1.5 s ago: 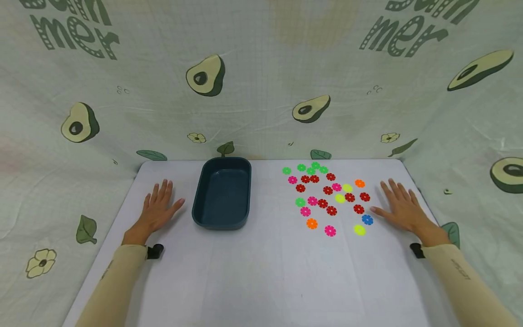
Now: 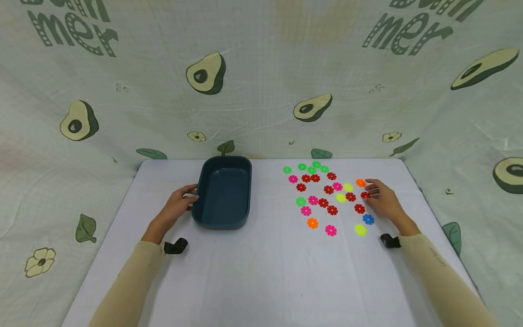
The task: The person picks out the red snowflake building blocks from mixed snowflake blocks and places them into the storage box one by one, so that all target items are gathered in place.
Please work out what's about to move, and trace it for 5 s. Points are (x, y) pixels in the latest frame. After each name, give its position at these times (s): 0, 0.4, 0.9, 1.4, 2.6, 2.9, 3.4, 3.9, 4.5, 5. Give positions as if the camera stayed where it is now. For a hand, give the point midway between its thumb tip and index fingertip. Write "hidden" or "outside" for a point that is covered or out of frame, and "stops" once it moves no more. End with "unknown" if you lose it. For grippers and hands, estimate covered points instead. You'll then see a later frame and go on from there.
red snowflake block: (365, 195) (366, 195) (368, 198) (355, 187) (241, 175) (231, 175) (222, 177) stops
right hand: (370, 191) (371, 193) (373, 196) (362, 185) (243, 172) (232, 173) (225, 175) stops

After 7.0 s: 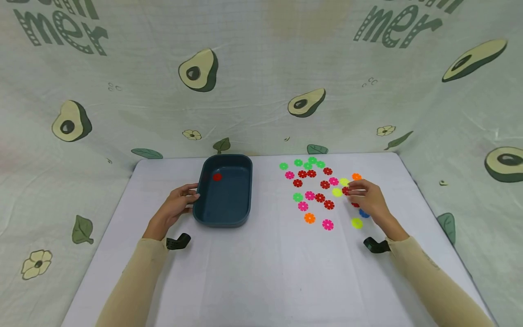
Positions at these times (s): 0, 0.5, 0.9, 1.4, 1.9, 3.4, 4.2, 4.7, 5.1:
red snowflake block: (355, 204) (355, 204) (355, 201) (355, 203) (332, 196) (225, 186) (218, 185) stops
right hand: (353, 192) (360, 198) (359, 201) (359, 203) (336, 195) (225, 184) (219, 186) stops

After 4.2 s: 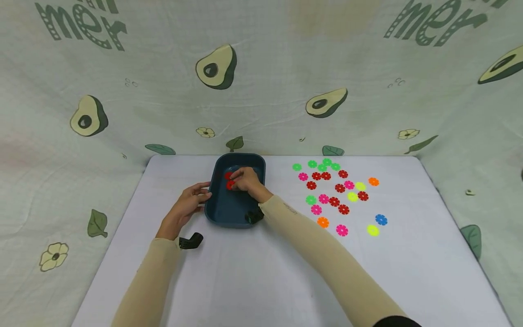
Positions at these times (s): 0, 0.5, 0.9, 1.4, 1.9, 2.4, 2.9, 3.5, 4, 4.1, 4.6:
right hand: (231, 186) (231, 185) (229, 185) (229, 184) (235, 180) (270, 180) (316, 184) (366, 188) (377, 192) (376, 193) (370, 192)

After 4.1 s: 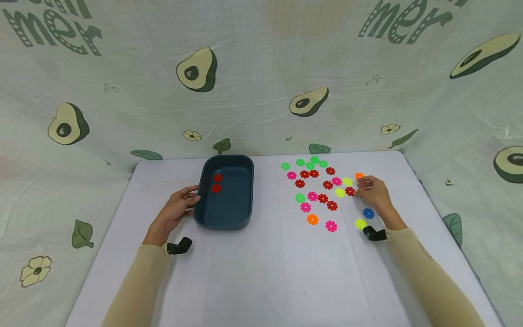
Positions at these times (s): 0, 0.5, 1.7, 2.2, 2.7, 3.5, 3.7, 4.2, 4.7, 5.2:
red snowflake block: (350, 191) (349, 191) (344, 191) (294, 192) (244, 196) (214, 192) (214, 193) (214, 194) stops
right hand: (362, 188) (356, 187) (352, 187) (299, 187) (246, 191) (216, 190) (215, 191) (215, 195) stops

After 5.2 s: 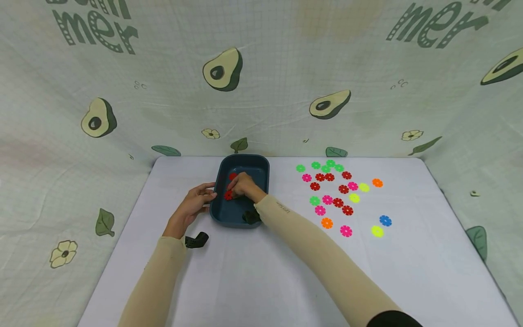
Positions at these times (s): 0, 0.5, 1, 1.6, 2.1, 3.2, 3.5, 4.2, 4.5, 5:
right hand: (231, 196) (232, 195) (238, 189) (275, 189) (309, 191) (354, 206) (356, 209) (350, 210) stops

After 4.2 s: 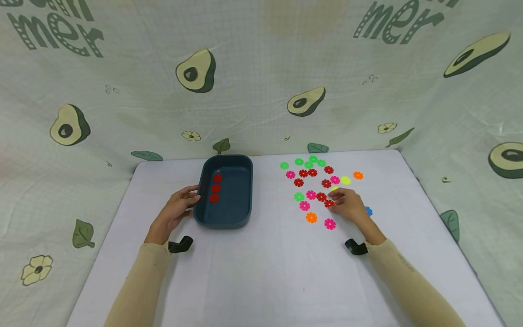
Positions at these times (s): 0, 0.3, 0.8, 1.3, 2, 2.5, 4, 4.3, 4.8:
red snowflake block: (329, 203) (328, 203) (327, 203) (326, 205) (297, 206) (271, 202) (212, 199) (210, 202) (211, 206)
right hand: (333, 204) (331, 204) (331, 204) (332, 204) (302, 203) (274, 198) (212, 197) (209, 200) (210, 204)

